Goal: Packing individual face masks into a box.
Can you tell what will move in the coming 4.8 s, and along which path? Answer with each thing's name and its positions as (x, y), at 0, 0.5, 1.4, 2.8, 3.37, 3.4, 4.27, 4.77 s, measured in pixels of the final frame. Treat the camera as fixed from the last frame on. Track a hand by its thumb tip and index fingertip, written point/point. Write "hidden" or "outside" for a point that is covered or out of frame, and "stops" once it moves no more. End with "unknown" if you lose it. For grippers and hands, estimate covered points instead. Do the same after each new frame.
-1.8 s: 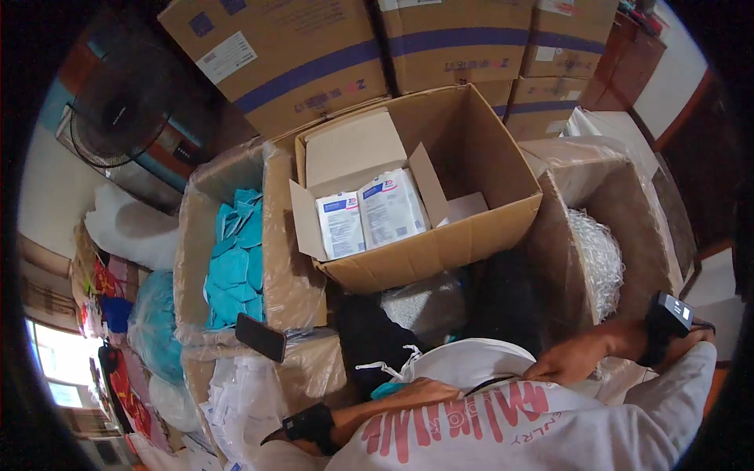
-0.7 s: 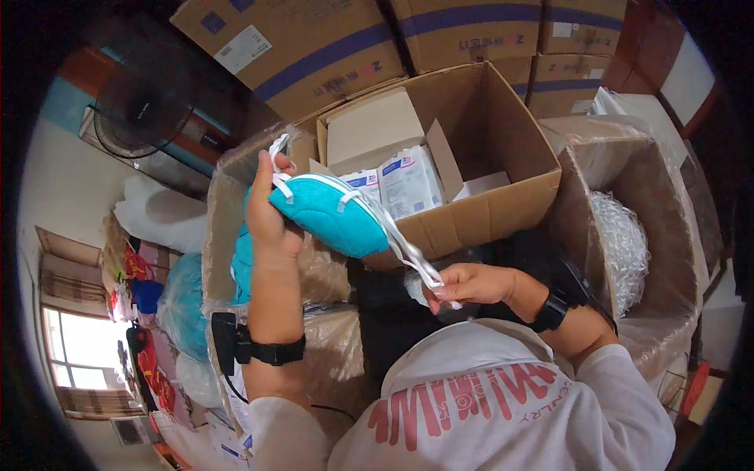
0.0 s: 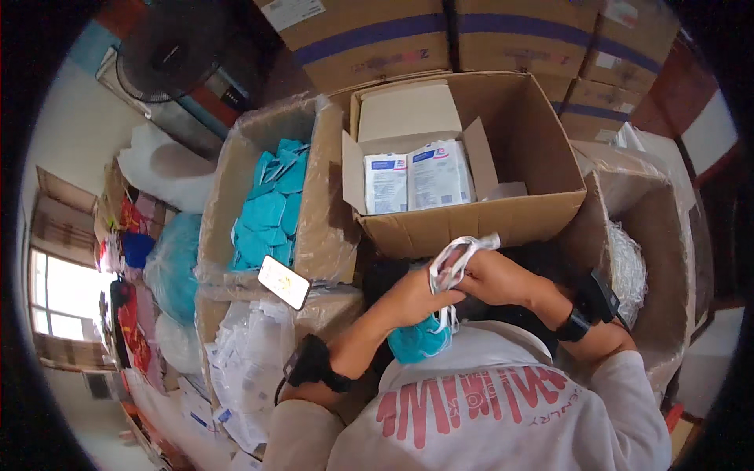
teal face masks: (419, 338) (409, 346) (417, 369) (397, 318) (411, 307) (405, 310) (414, 296) (420, 294)
white elastic straps: (452, 259) (431, 294) (439, 325) (419, 253) (432, 291) (433, 303) (430, 275) (443, 300)
left hand: (457, 296)/(460, 277) (448, 310)/(438, 316) (456, 332)/(458, 332) (439, 270)/(428, 251) (411, 227)/(418, 208) (407, 226)/(411, 205) (416, 229)/(418, 228) (422, 213)/(416, 216)
right hand: (451, 279)/(451, 278) (446, 326)/(441, 325) (461, 351)/(458, 345) (502, 266)/(491, 274) (435, 309)/(424, 302) (435, 314)/(428, 310) (430, 286)/(436, 278) (433, 264)/(426, 267)

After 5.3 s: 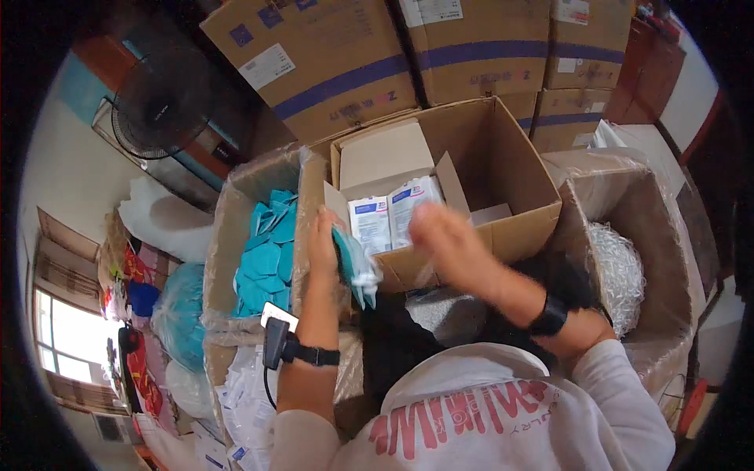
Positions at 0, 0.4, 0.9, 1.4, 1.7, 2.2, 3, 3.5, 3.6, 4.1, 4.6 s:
teal face masks: (353, 266) (365, 282) (359, 258) (371, 267) (382, 276) (376, 269) (368, 243) (404, 224) (380, 209) (247, 248) (259, 274)
white elastic straps: (365, 273) (409, 312) (393, 273) (397, 272) (400, 267) (399, 246) (346, 315) (431, 270) (448, 307) hidden hidden
left hand: (318, 212)/(335, 220) (332, 219)/(353, 230) (315, 227)/(332, 228) (325, 228)/(344, 234) (339, 226)/(355, 235) (332, 225)/(349, 230) (334, 187)/(340, 197) (373, 166)/(373, 169) (335, 177)/(336, 179) (224, 217)/(213, 219) (439, 225)/(417, 204)
right hand: (418, 252)/(415, 264) (390, 268)/(379, 278) (392, 324)/(389, 324) (396, 298)/(387, 260) (412, 296)/(404, 267) (394, 256)/(386, 257) (325, 332)/(340, 341) (412, 267)/(421, 288) (436, 312)/(442, 323) (628, 274)/(636, 273) (557, 250)/(560, 237)

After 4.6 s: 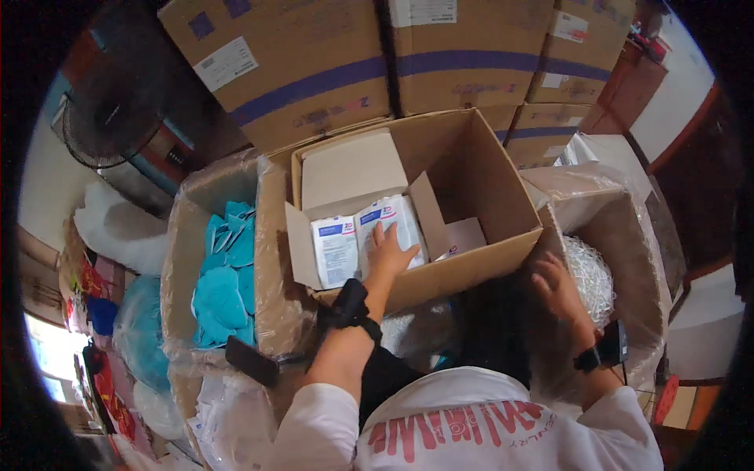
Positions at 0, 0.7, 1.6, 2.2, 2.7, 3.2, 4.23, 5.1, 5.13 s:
white mask pouch: (392, 232) (406, 228) (359, 236) (428, 374) (422, 385) (417, 408) (404, 409) (400, 398) (401, 399)
teal face masks: hidden hidden (356, 235) (414, 332) (408, 347) (406, 372) (397, 383) stops
left hand: (416, 249)/(392, 224) (390, 231)/(372, 208) (341, 230)/(335, 229) (372, 312)/(385, 296) (413, 316)/(413, 302) (430, 346)/(422, 337) (406, 335)/(403, 339) (411, 343)/(408, 345) (411, 343)/(408, 345)
right hand: (540, 281)/(544, 267) (534, 307)/(534, 295) (520, 324)/(520, 309) (444, 291)/(441, 276) (443, 319)/(443, 313) (446, 345)/(451, 336) (426, 348)/(432, 339) stops

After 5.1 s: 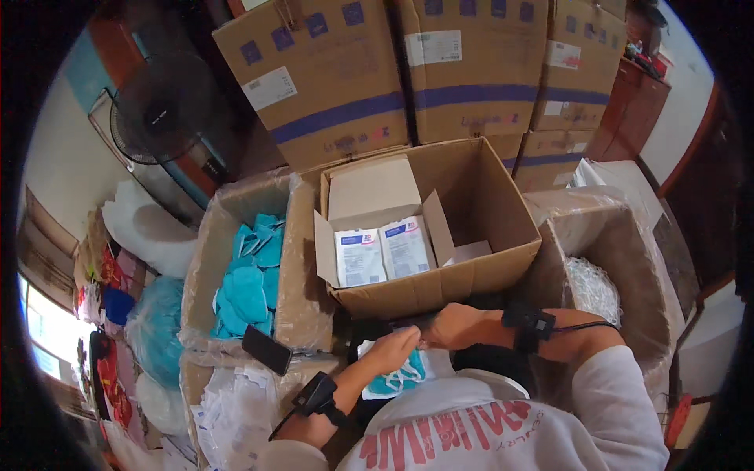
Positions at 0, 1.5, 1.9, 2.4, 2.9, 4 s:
white mask pouch: (401, 369) (395, 332) (403, 344) (387, 315) (403, 295) (258, 453)
teal face masks: (397, 374) (396, 328) (401, 310) (433, 344) (435, 345) (470, 225)
left hand: (416, 337)/(413, 341) (373, 302)/(375, 300) (369, 298)/(371, 296) (364, 296)/(367, 293) (382, 304)/(383, 301) (282, 456)/(282, 454)
right hand: (428, 346)/(436, 339) (408, 316)/(408, 299) (424, 264)/(420, 268) (398, 314)/(398, 308) (398, 320)/(400, 293) (486, 208)/(482, 218)

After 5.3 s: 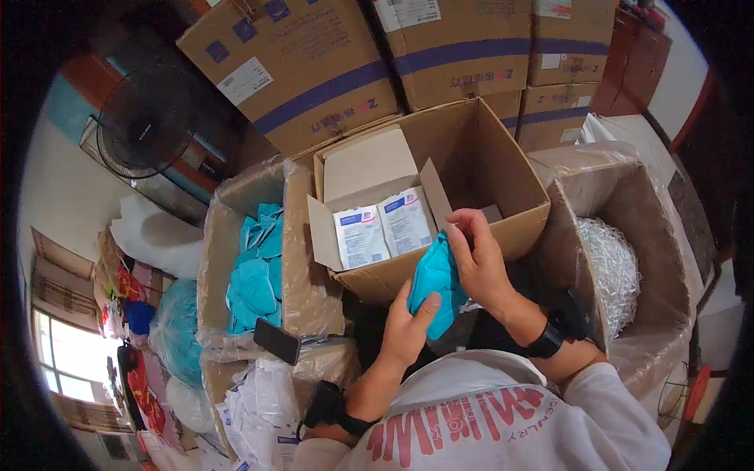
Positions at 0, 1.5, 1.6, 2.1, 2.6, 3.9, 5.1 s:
teal face masks: (436, 285) (402, 295) (392, 291) (307, 288) (366, 398) (389, 408) (323, 313)
left hand: (430, 292)/(433, 276) (392, 240)/(391, 245) (372, 232)/(374, 238) (292, 232)/(294, 237) (410, 379)/(413, 363) (415, 390)/(403, 384) (280, 238)/(296, 256)
right hand: (452, 231)/(452, 219) (404, 290)/(407, 275) (406, 299)/(406, 286) (454, 289)/(452, 306) (440, 295)/(424, 302) (436, 380)/(455, 387) (391, 294)/(382, 335)

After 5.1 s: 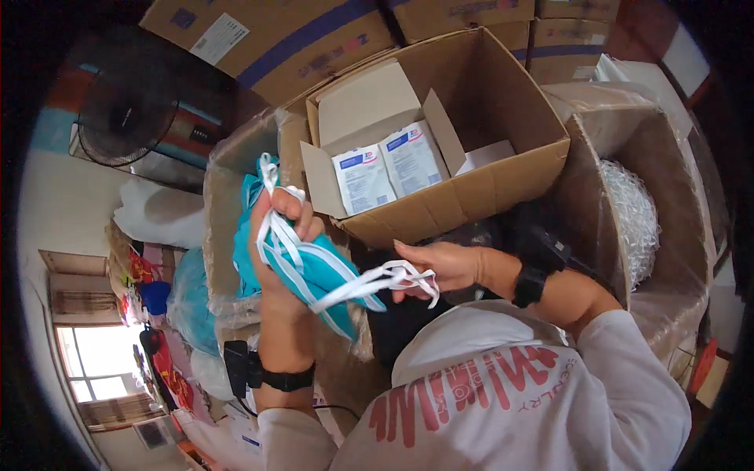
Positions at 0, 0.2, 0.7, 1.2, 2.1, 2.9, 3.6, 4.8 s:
teal face masks: (316, 273) (295, 262) (301, 290) (391, 345) (422, 335) (389, 289) (326, 228) (357, 187)
left hand: (260, 194)/(278, 212) (240, 197)/(255, 210) (286, 238)/(290, 239) (381, 292)/(400, 294) (428, 344)/(429, 343) (386, 222)/(395, 227) (257, 193)/(282, 196) (303, 144)/(311, 147)
right hand: (396, 242)/(390, 289) (419, 255)/(416, 299) (428, 277)/(433, 290) (433, 295)/(438, 295) (582, 279)/(585, 286) (423, 307)/(426, 310) (367, 248)/(351, 237) (343, 359)/(354, 354)

